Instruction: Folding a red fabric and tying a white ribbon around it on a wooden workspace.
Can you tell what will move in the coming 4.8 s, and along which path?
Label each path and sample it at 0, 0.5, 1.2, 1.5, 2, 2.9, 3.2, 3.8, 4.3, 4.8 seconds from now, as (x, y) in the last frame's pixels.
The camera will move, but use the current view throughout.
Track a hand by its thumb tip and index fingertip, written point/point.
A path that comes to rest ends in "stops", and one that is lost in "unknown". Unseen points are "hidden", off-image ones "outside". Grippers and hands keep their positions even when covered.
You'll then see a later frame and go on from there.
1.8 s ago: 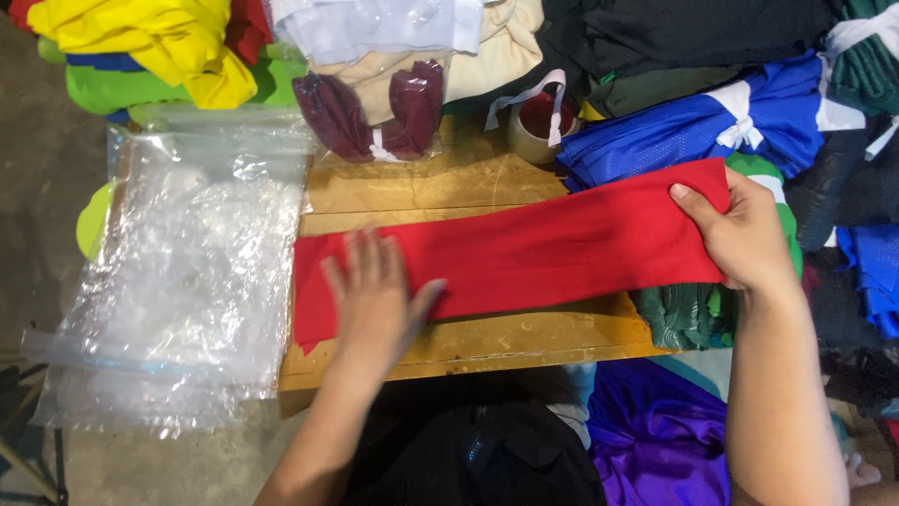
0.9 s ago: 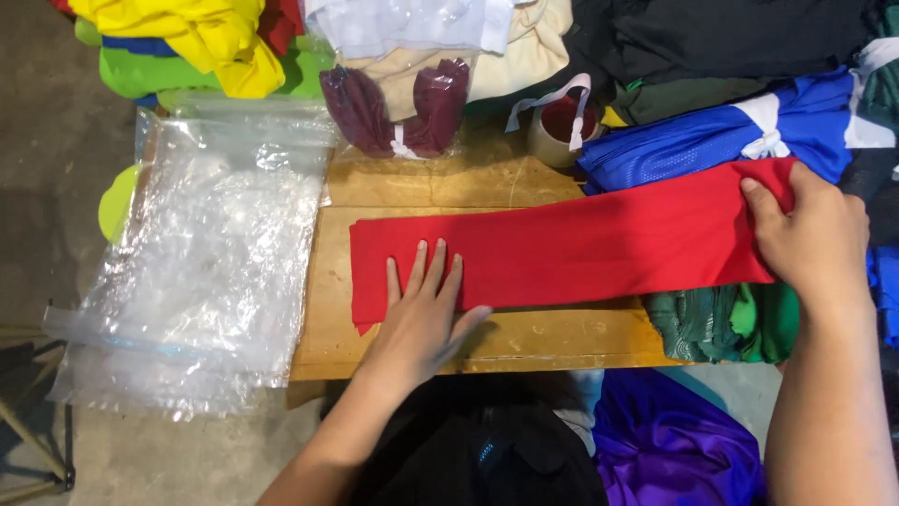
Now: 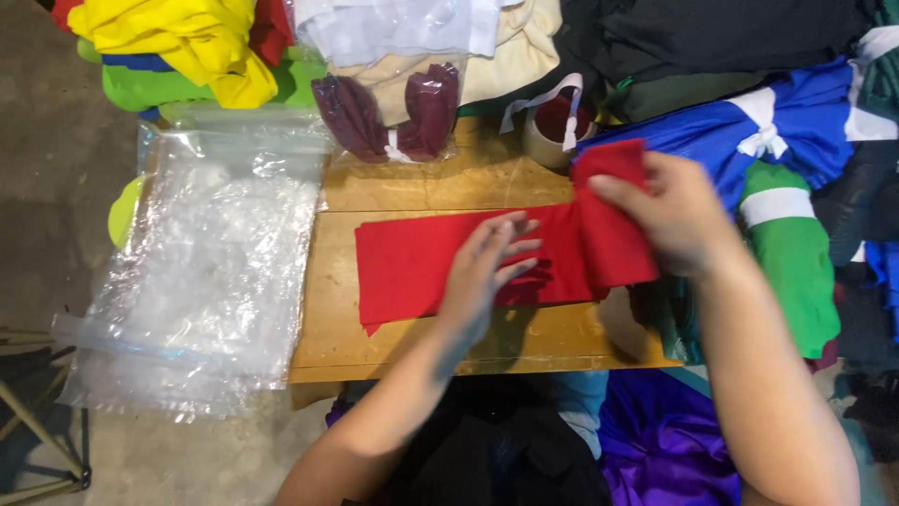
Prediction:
red fabric: (541, 253) (446, 268) (445, 264) (439, 266) (448, 264) (449, 260) (474, 257) (460, 256) stops
left hand: (506, 227)/(523, 218) (373, 259)/(377, 267) (375, 260)/(364, 255) (379, 247)/(342, 226) (406, 317)/(412, 292) (396, 284)/(394, 275) (417, 262)/(424, 244) (406, 215)/(396, 211) (395, 230)/(386, 220) (389, 219)/(392, 211)
right hand: (596, 183)/(594, 175) (411, 241)/(412, 232) (400, 250)/(386, 245) (501, 241)/(487, 233) (532, 303)/(520, 269) (534, 232)/(513, 219) (512, 207)/(501, 198) (526, 212)/(525, 202) (528, 207)/(525, 201) (532, 199)/(523, 192)

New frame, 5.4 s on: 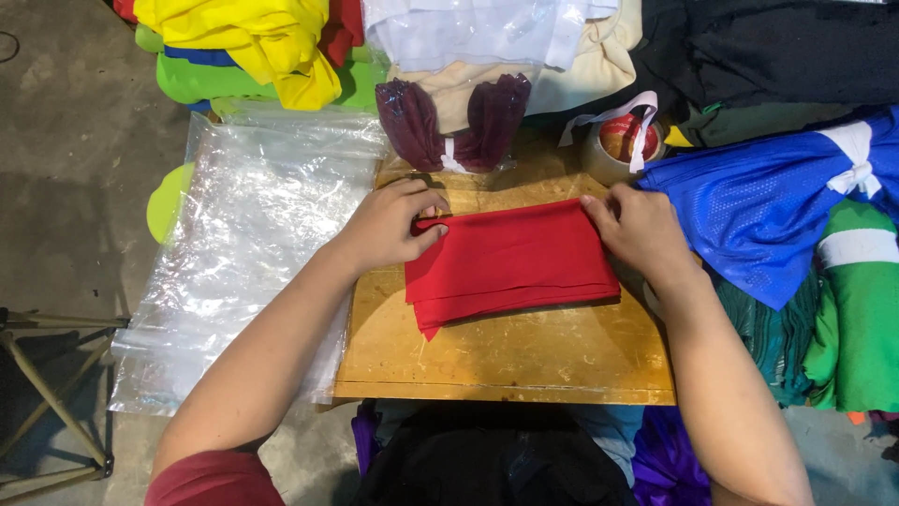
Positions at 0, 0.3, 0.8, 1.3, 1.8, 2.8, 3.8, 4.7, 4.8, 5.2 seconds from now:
red fabric: (511, 263) (511, 260) (510, 255) (512, 254) (508, 252) (523, 245) (504, 264) (509, 252) stops
left hand: (438, 229)/(440, 213) (438, 235)/(440, 221) (445, 234)/(445, 227) (450, 241)/(456, 217) (448, 237)/(454, 224) (446, 230)/(453, 219) (448, 239)/(455, 223) (448, 242)/(455, 220) (448, 242)/(454, 221) (449, 240)/(453, 227)
right hand: (588, 200)/(605, 211) (577, 209)/(589, 208) (584, 188)/(594, 188) (583, 192)/(598, 184) (517, 238)/(533, 184) (474, 230)/(483, 170) (551, 199)/(536, 192) (573, 193)/(590, 186) (578, 195)/(591, 187) (583, 197)/(589, 190)

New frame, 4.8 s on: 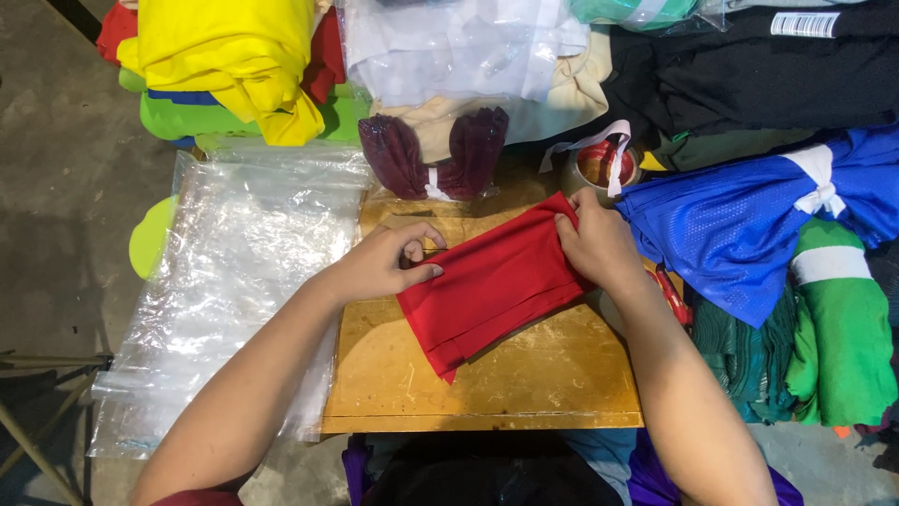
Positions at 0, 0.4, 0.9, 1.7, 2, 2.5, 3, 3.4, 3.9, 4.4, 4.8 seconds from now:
red fabric: (492, 282) (495, 284) (493, 286) (451, 302) (451, 302) (451, 302) (451, 302) (483, 306) (502, 292) (511, 292) (513, 292)
left hand: (434, 270)/(439, 250) (434, 269)/(437, 256) (433, 272)/(431, 262) (433, 270)/(430, 250) (438, 282)/(425, 273) (378, 352)/(388, 328) (292, 353)/(298, 324) (503, 359)/(499, 309) (473, 356)/(493, 326) (496, 355)/(493, 345) (505, 353)/(496, 347)
right hand: (559, 220)/(571, 212) (564, 222)/(570, 215) (570, 223)/(577, 215) (325, 249)/(316, 237) (309, 262)/(318, 271) (310, 254)/(306, 253) (523, 246)/(512, 242) (522, 262)/(519, 227) (513, 301)/(507, 233) (528, 334)/(517, 237) (530, 335)/(516, 239)

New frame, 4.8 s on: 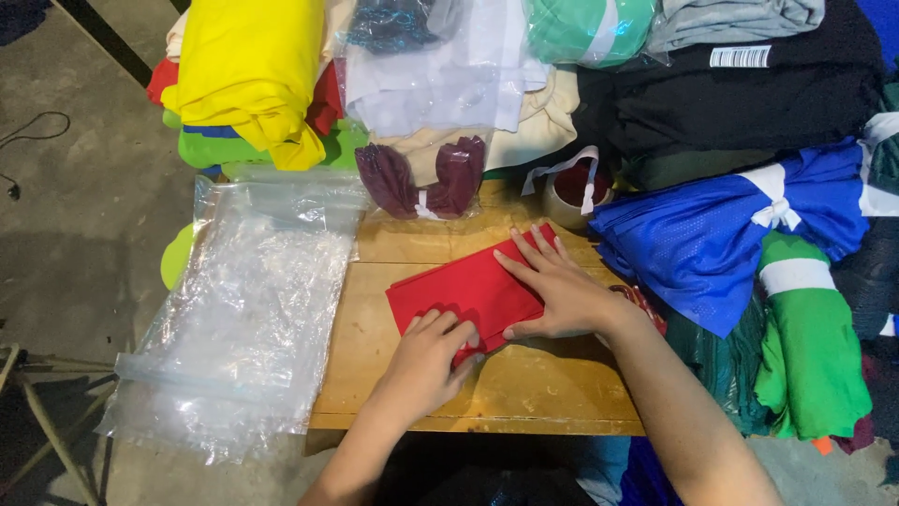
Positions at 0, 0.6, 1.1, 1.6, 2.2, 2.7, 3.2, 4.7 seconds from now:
red fabric: (478, 294) (464, 308) (477, 310) (487, 311) (482, 306) (480, 298) (471, 301) (472, 295)
left hand: (479, 356)/(470, 350) (475, 351)/(461, 356) (433, 306)/(429, 282) (421, 294)/(423, 280) (412, 298)/(425, 279) (420, 295)/(425, 280) (411, 284)/(412, 276) (412, 282)/(419, 260)
right hand: (504, 340)/(495, 252) (504, 267)/(497, 241) (519, 259)/(506, 233) (534, 265)/(530, 260) (542, 253)/(533, 251) (548, 248)/(538, 221) (529, 247)/(538, 238) (523, 255)/(533, 240)

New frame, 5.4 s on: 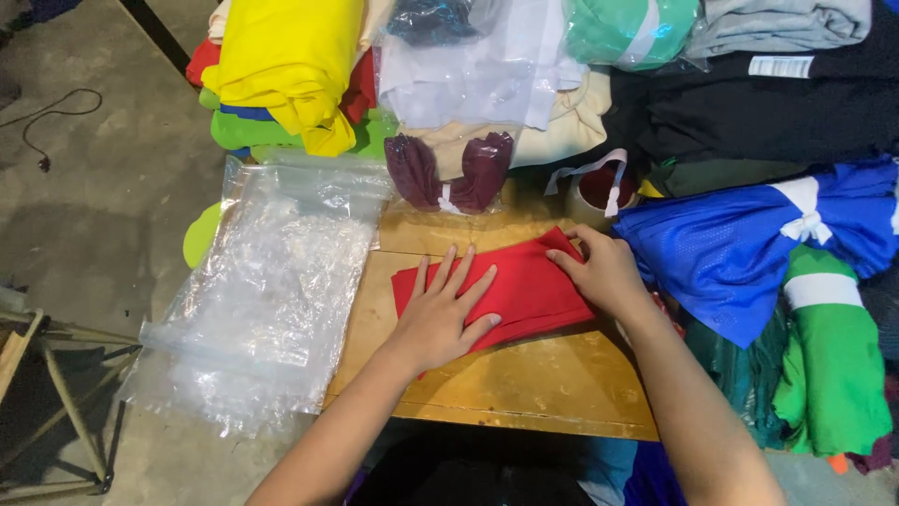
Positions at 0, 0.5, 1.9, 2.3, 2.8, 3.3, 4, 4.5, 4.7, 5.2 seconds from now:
left hand: (497, 319)/(494, 272) (514, 315)/(501, 271) (556, 321)/(570, 301) (560, 316)/(572, 281) (568, 336)/(579, 275) (554, 420)/(565, 343) (503, 373)/(502, 326) (498, 382)/(494, 321) (495, 370)/(480, 317) (513, 321)/(511, 278)
right hand: (552, 253)/(559, 238) (559, 253)/(569, 238) (569, 252)/(569, 244) (569, 242)/(570, 235) (570, 237)/(566, 229) (565, 237)/(562, 230) (525, 246)/(553, 204) (491, 291)/(492, 241) (493, 284)/(498, 235) (511, 270)/(514, 229)

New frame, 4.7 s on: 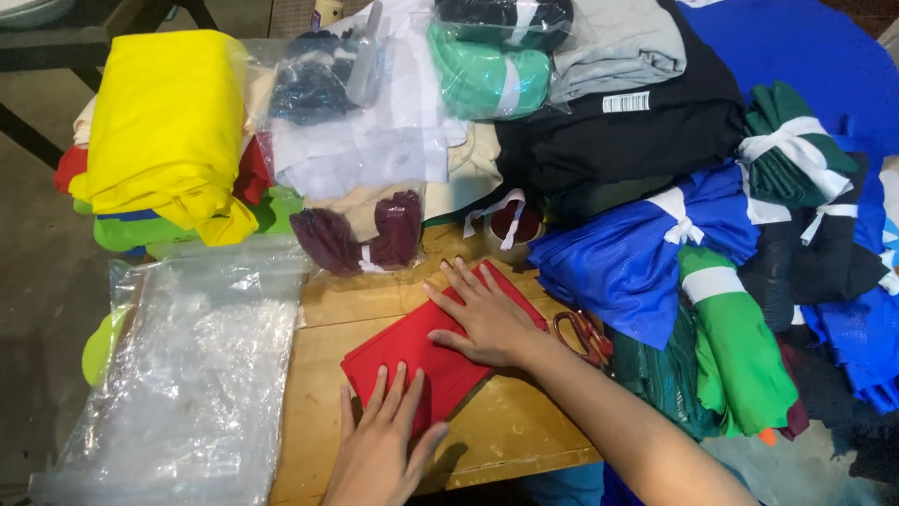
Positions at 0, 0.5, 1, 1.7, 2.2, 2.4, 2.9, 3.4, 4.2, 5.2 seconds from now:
red fabric: (442, 344) (436, 346) (437, 354) (437, 351) (445, 359) (441, 364) (454, 341) (455, 344) (462, 358) (453, 361)
left hand: (445, 426)/(420, 372) (454, 368)/(444, 326) (409, 368)/(412, 333) (424, 381)/(408, 336) (431, 390)/(405, 341) (440, 411)/(400, 360) (491, 399)/(466, 341) (473, 391)/(467, 348) (438, 393)/(431, 376) (484, 403)/(468, 347)
right hand: (426, 337)/(423, 286) (442, 318)/(438, 276) (448, 312)/(445, 272) (491, 290)/(504, 292) (488, 293)/(502, 305) (482, 287)/(492, 294) (491, 273)/(497, 271) (476, 270)/(484, 263) (486, 279)/(489, 269) (453, 308)/(449, 269)

